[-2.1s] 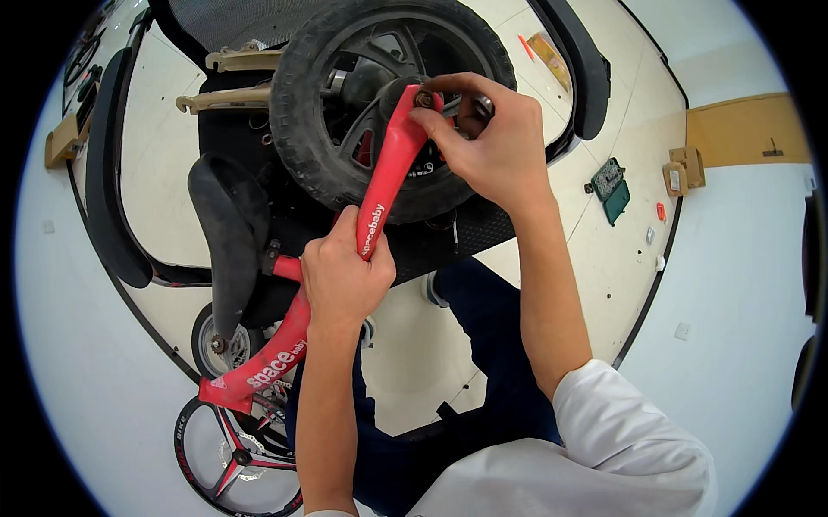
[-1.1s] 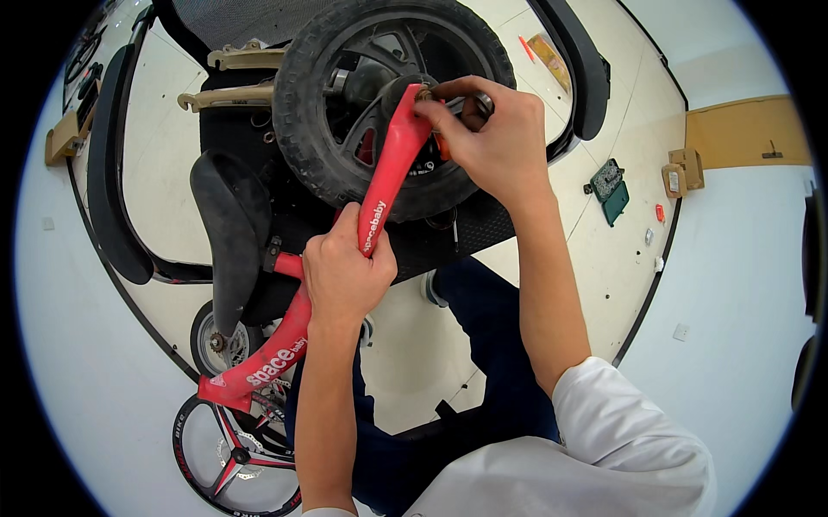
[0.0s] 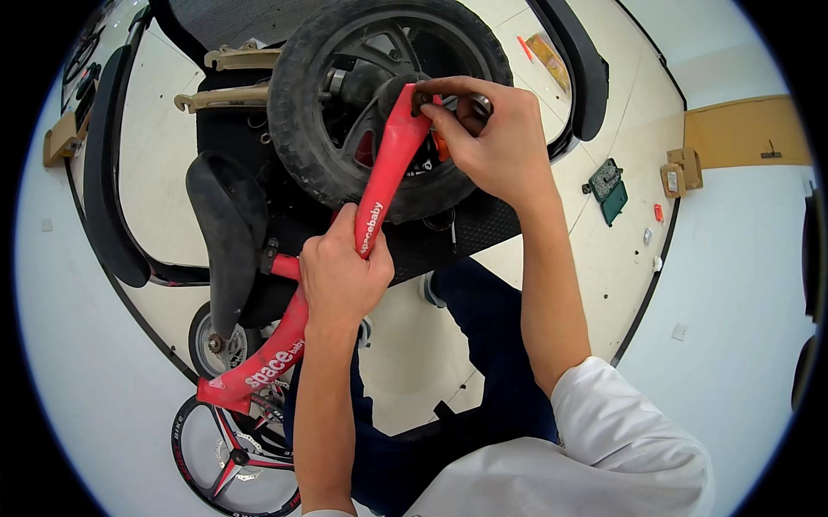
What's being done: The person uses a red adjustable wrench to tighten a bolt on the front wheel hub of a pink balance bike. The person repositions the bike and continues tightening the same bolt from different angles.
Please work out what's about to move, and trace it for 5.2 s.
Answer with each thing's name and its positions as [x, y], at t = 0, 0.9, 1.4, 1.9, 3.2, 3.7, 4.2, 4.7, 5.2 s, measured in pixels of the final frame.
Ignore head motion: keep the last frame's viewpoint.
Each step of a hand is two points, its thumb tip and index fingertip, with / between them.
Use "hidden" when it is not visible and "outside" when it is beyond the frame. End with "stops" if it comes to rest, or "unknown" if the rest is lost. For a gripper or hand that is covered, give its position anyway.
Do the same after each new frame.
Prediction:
pink balance bike: [369, 230] [368, 228] [369, 225] [369, 224] [361, 219] [357, 220] [353, 240] stops
steel adjustable wrench: [479, 106] [488, 109] [478, 135] [458, 176] [447, 147] [471, 107] [457, 186] [442, 190] [436, 200]
small metal axle nut: [422, 100] [434, 112] stops
right hand: [427, 105]/[429, 88] [614, 99]/[582, 92] [591, 136]/[549, 155] [466, 211]/[453, 199] [440, 166]/[443, 146] [476, 114]/[462, 108] [455, 190]/[437, 196] [440, 187]/[433, 217] [431, 195]/[419, 212]

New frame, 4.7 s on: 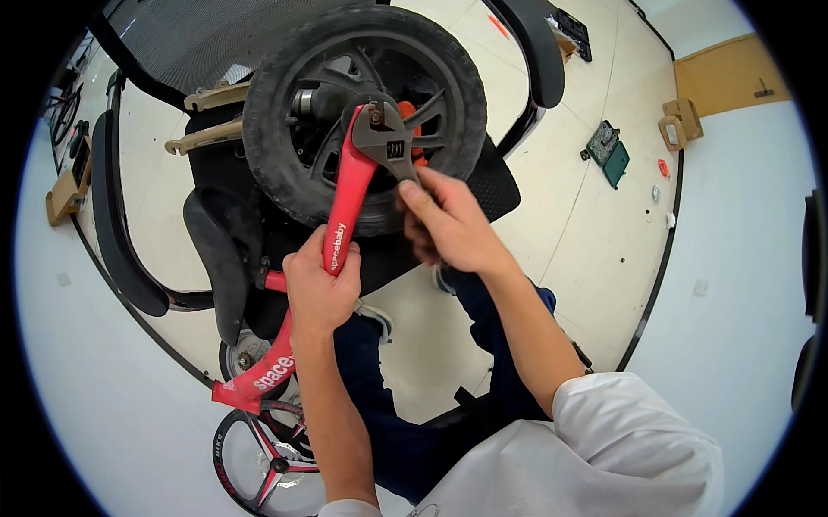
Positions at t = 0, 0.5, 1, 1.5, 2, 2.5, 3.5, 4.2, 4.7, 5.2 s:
steel adjustable wrench: [409, 184] [402, 194] [374, 202] [365, 203] [363, 207] [373, 204] [425, 164] [437, 132] stops
left hand: [353, 244]/[344, 235] [351, 243]/[345, 239] [349, 245]/[349, 235] [357, 246]/[354, 231] [321, 245]/[345, 221] [322, 244]/[349, 242] [325, 244]/[345, 253] [332, 245]/[353, 237] [330, 244]/[349, 245] [330, 242]/[352, 235]
right hand: [405, 182]/[406, 210] [395, 192]/[390, 209] [371, 190]/[367, 215] [359, 183]/[353, 206] [353, 198]/[347, 213] [364, 196]/[364, 217] [412, 165]/[425, 182] [407, 122]/[414, 129] [401, 121]/[410, 130] [400, 123]/[411, 127]

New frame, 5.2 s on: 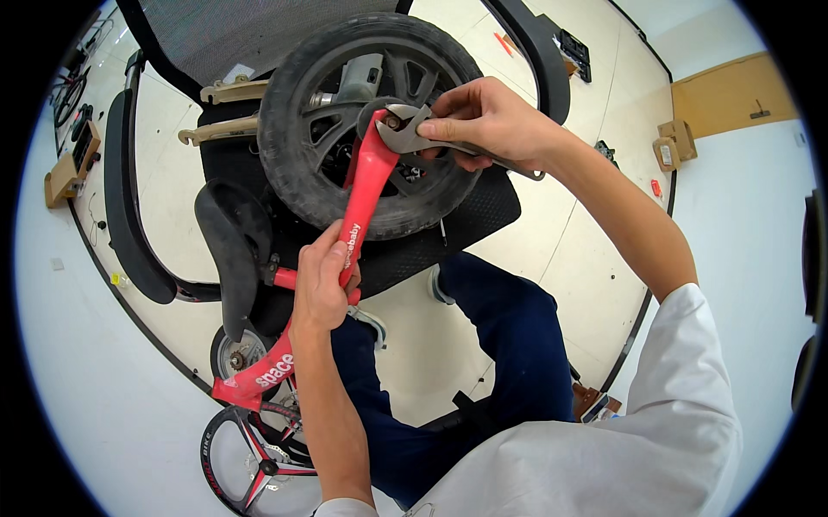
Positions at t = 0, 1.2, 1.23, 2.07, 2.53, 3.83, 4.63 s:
pink balance bike: [349, 246] [347, 240] [343, 241] [339, 240] [350, 232] [356, 231] [348, 227]
steel adjustable wrench: [458, 142] [390, 72] [383, 71] [340, 163] [408, 166] [363, 57] [454, 133]
small metal axle nut: [392, 121] [373, 120] [368, 121] [374, 111] [378, 105] hidden [372, 107]
left hand: [343, 241]/[362, 237] [343, 236]/[358, 247] [341, 236]/[357, 247] [340, 235]/[353, 231] [344, 223]/[366, 232] [348, 223]/[367, 239] [341, 220]/[361, 235]
right hand: [421, 132]/[428, 137] [403, 92]/[424, 46] [401, 89]/[421, 36] [289, 252]/[273, 240] [446, 256]/[434, 250] outside/[339, 4] [463, 159]/[443, 103]

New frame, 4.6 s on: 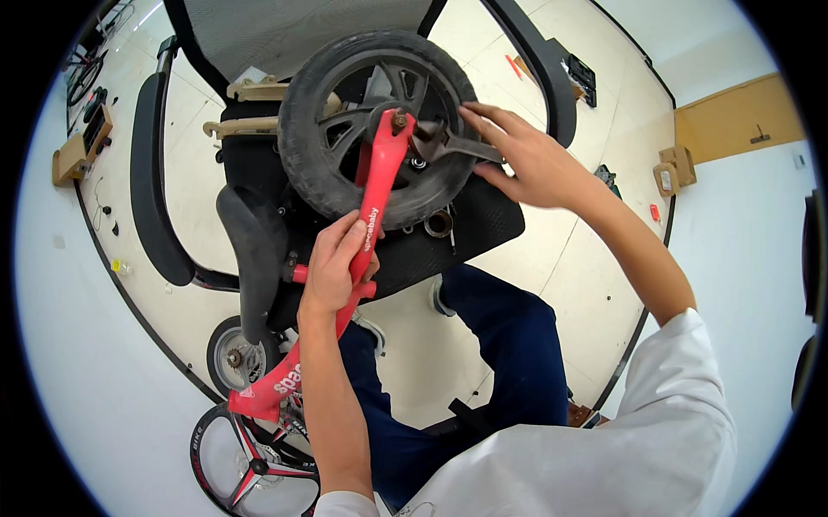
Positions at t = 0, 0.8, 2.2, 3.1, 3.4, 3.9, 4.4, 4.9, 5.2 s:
steel adjustable wrench: [474, 150] [430, 231] stops
left hand: [363, 222]/[379, 238] [362, 223]/[377, 239] [400, 155]/[368, 118] [401, 153]/[374, 120] stops
right hand: [479, 175]/[464, 122] [400, 128]/[407, 119] [406, 135]/[405, 120] stops

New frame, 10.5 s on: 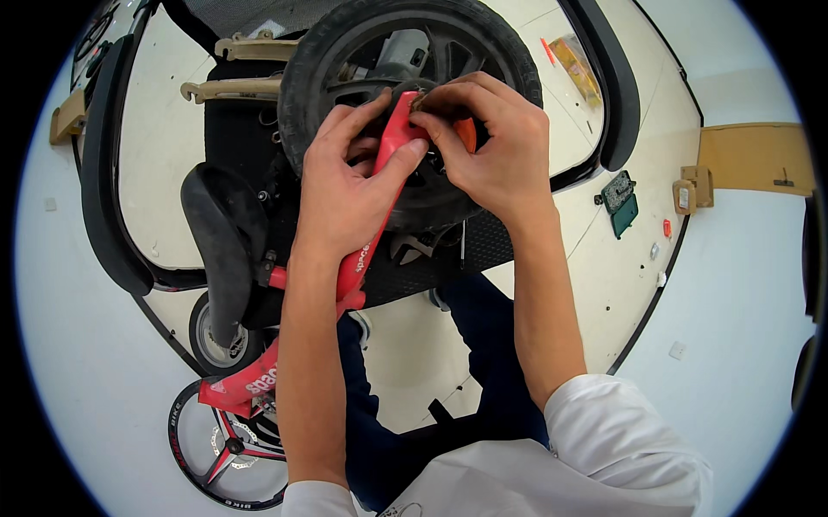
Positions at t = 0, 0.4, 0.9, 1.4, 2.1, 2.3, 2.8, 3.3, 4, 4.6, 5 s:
steel adjustable wrench: [431, 240] [431, 240] [431, 240] [431, 240] [431, 240] [461, 230] [451, 228] stops
left hand: [421, 145]/[391, 96] [393, 129]/[383, 107] [418, 140]/[385, 135] [418, 140]/[392, 142] [418, 135]/[397, 133] [414, 131]/[397, 131] [399, 130]/[395, 126] [381, 127]/[392, 114] [383, 125]/[390, 111] stops
right hand: [426, 117]/[430, 103] [445, 116]/[452, 93] [445, 106]/[445, 95] [431, 112]/[448, 70] [549, 192]/[545, 174] [484, 215]/[482, 186] [488, 203]/[495, 179] [415, 114]/[421, 102] [417, 108]/[412, 91] [424, 106]/[419, 89] [429, 106]/[415, 92]

